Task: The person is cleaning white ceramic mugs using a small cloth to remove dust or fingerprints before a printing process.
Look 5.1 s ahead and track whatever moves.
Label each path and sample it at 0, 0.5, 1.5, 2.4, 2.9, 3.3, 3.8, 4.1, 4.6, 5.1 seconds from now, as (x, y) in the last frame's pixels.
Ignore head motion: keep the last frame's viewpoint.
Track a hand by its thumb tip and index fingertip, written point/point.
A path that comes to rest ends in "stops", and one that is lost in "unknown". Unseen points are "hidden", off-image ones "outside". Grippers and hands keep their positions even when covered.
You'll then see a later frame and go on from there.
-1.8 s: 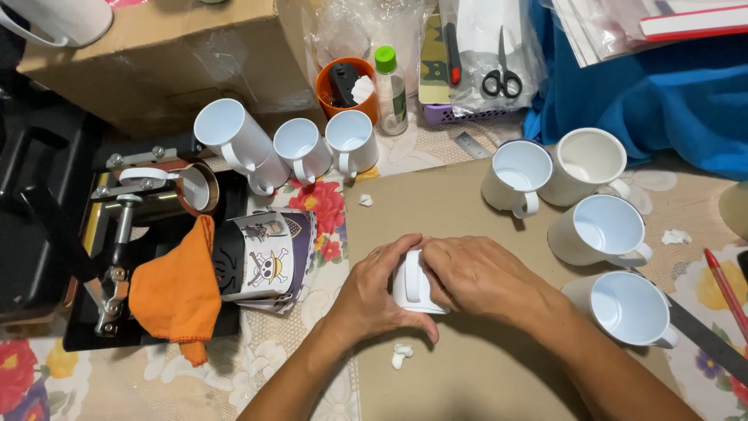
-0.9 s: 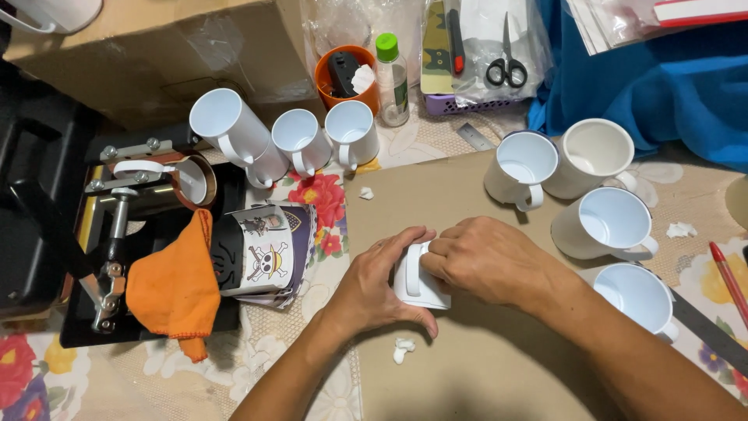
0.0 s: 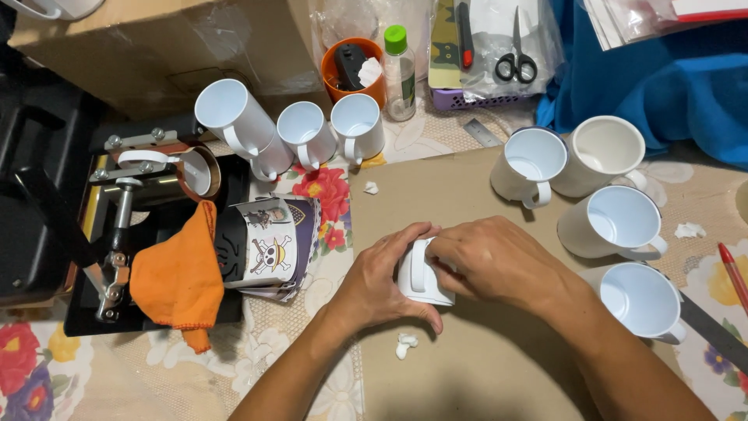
small white mug: (425, 271) (423, 272) (428, 272) (428, 272) (429, 271) (428, 271) (429, 271) (428, 270) (428, 260) (385, 247)
blue and white printed transfer paper: hidden hidden hidden hidden hidden hidden hidden (451, 269) (464, 249) (456, 218)
left hand: (443, 335)/(429, 222) (442, 336)/(426, 223) (444, 336)/(430, 225) (446, 338)/(433, 224) (444, 336)/(430, 224) (443, 335)/(429, 223) (444, 334)/(430, 224) (442, 334)/(429, 225) (440, 321)/(411, 218) (407, 293)/(361, 208)
right hand: (437, 264)/(450, 268) (433, 261)/(446, 261) (441, 266)/(455, 273) (441, 269)/(454, 271) (444, 273)/(447, 268) (437, 267)/(438, 267) (441, 263)/(441, 268) (452, 254)/(444, 262) (453, 270)/(475, 251) (482, 222)/(513, 188)

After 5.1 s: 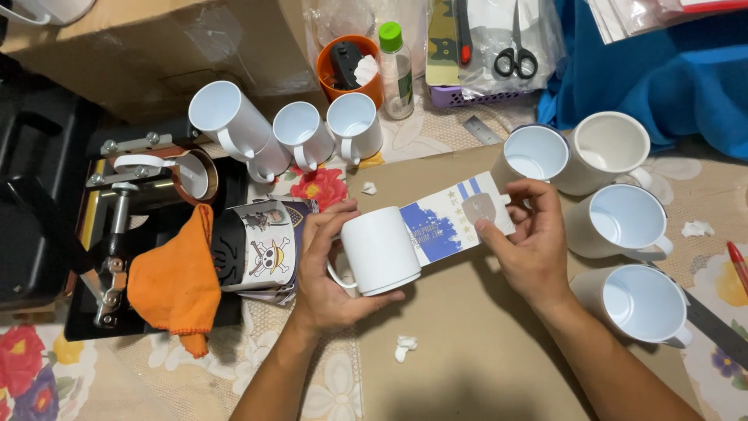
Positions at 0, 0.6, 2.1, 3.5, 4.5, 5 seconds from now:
small white mug: (380, 250) (357, 244) (366, 280) (367, 288) (452, 184) (450, 200)
blue and white printed transfer paper: (453, 219) (421, 238) (447, 288) (481, 287) (553, 306) (521, 300)
small piece of white tape: hidden hidden hidden hidden (542, 234) (511, 215)
small piece of white tape: (505, 200) hidden hidden (569, 292) (557, 383) (527, 379)
left hand: (404, 296)/(355, 211) (382, 311)/(335, 221) (335, 315)/(369, 230) (344, 238)/(369, 219) (462, 246)/(448, 176) (480, 297)/(465, 197)
right hand: (481, 223)/(512, 187) (428, 266)/(428, 224) (412, 291)/(418, 249) (429, 281)/(440, 245) (551, 244)/(610, 224) (516, 230)/(545, 185)

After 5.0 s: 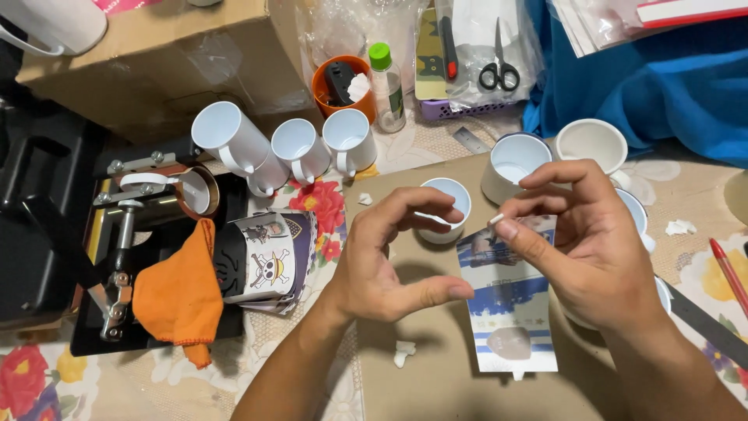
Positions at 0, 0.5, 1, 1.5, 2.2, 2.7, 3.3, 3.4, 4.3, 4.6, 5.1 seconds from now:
blue and white printed transfer paper: (510, 298) (469, 306) (413, 321) (408, 330) (472, 305) (473, 303) (476, 304) (476, 304) (469, 312) (470, 306) (471, 299)
small piece of white tape: (497, 219) (458, 228) (452, 266) (456, 292) (461, 292) (460, 293) (460, 292) (459, 292) stops
small piece of white tape: (518, 374) (488, 377) hidden hidden hidden hidden hidden hidden hidden hidden hidden
left hand: (468, 295)/(451, 202) (452, 241)/(448, 241) (439, 275)/(429, 275) (443, 298)/(435, 292) (448, 294)/(445, 293) (451, 307)/(447, 302) (454, 301)/(445, 305) (454, 304)/(445, 305) (442, 306)/(441, 304) (443, 311)/(444, 306) (441, 313)/(448, 304)
right hand: (502, 232)/(526, 189) (465, 234)/(477, 188) (465, 270)/(454, 220) (454, 284)/(449, 244) (460, 281)/(454, 235) (460, 278)/(457, 230) (466, 276)/(465, 221) (465, 277)/(463, 222) (467, 268)/(460, 230) stops

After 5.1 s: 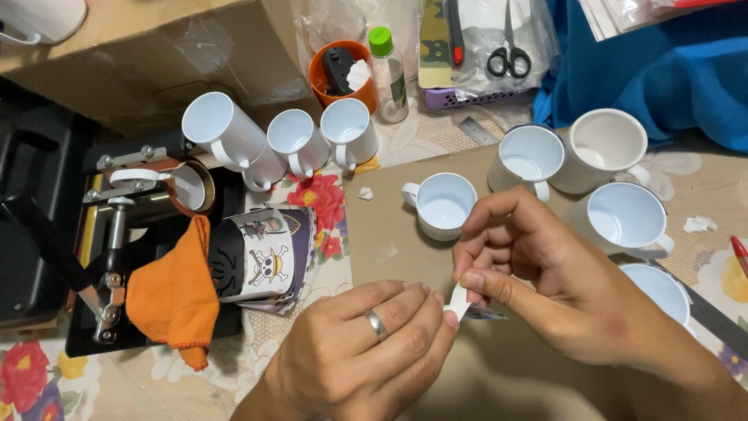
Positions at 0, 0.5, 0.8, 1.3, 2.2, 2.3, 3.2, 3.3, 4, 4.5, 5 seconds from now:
blue and white printed transfer paper: (477, 312) (445, 298) (386, 318) (302, 205) (328, 259) (332, 262) (344, 254) (353, 259) (448, 302) (434, 295) (442, 296)
small piece of white tape: (458, 299) (464, 264) (487, 248) (463, 318) hidden hidden hidden hidden hidden hidden hidden
small piece of white tape: hidden hidden (433, 393) (364, 247) (405, 315) (409, 318) (436, 310) (451, 320) (480, 309) (467, 309) (465, 311)
left hand: (445, 330)/(452, 319) (442, 342)/(443, 329) (353, 240)/(349, 237) (231, 185)/(214, 173) (266, 241)/(249, 232) (268, 244)/(254, 236) (265, 245)/(256, 235) (273, 246)/(262, 236) (447, 413)/(415, 297) (441, 335)/(443, 307) (435, 316)/(440, 308)
right hand: (469, 274)/(463, 239) (486, 250)/(483, 221) (508, 242)/(520, 200) (477, 313)/(472, 276) outside (723, 223)/(736, 233) (507, 336)/(504, 298) (500, 338)/(468, 313) (503, 331)/(483, 311) (493, 328)/(479, 316) (486, 319)/(466, 315)

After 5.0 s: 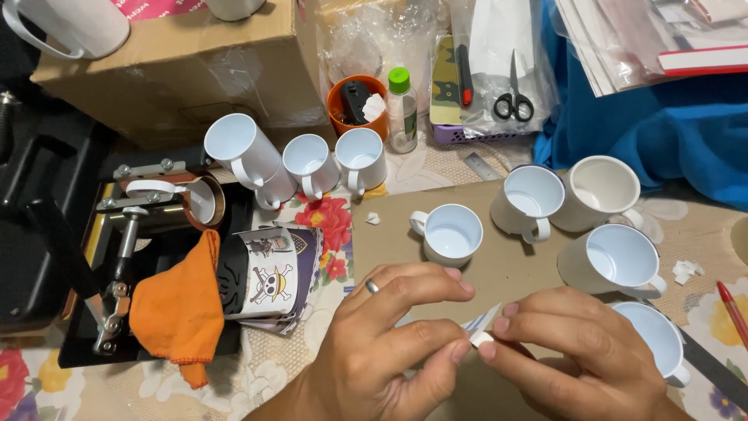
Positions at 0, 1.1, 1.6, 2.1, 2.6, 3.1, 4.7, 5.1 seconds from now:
blue and white printed transfer paper: (462, 323) (441, 359) (446, 352) (443, 337) (446, 341) (450, 351) (409, 302) (410, 301)
small piece of white tape: (480, 339) (481, 345) (481, 340) (477, 333) (480, 337) (485, 347) (698, 287) (679, 268)
left hand: (461, 341)/(462, 334) (463, 335)/(466, 341) (463, 330)/(467, 338) (460, 315)/(466, 324) (461, 315)/(469, 324) (462, 323)/(468, 331) (392, 291)/(404, 297) (391, 291)/(403, 295)
right hand: (500, 348)/(482, 343) (501, 346)/(484, 351) (504, 340)/(487, 346) (501, 322)/(497, 345) (503, 336)/(495, 349) (514, 348)/(496, 353) (714, 280)/(716, 278) (685, 269)/(684, 273)

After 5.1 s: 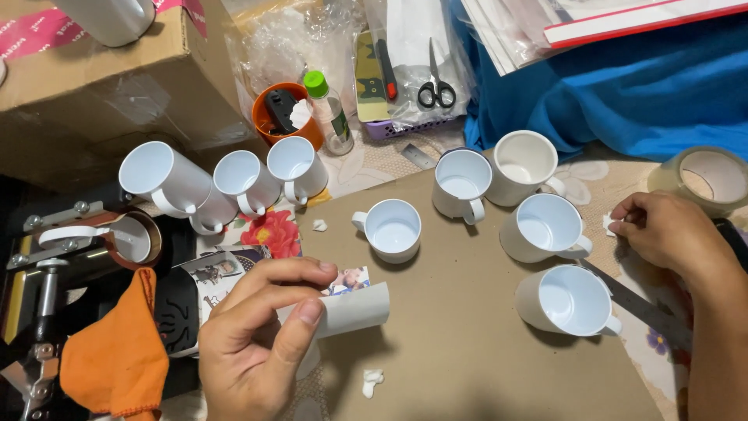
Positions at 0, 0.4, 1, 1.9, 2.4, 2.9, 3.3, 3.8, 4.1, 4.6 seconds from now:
blue and white printed transfer paper: (339, 308) (303, 270) (187, 236) (174, 275) (222, 302) (213, 291) (184, 282) (212, 304) stops
crumpled white wad: (372, 381) (372, 381) (372, 381) (372, 381) (372, 381) (372, 381) (372, 381) (372, 381) (371, 387) (428, 399)
left hand: (311, 302)/(329, 303) (245, 264)/(270, 265) (140, 258)/(166, 248) (93, 319)/(129, 297) (184, 359)/(201, 344) (153, 338)/(170, 328) (116, 336)/(122, 330) (175, 385)/(194, 342) (263, 380)/(279, 354) (330, 337)/(333, 311)
right hand: (616, 223)/(617, 227) (608, 223)/(622, 193) unknown

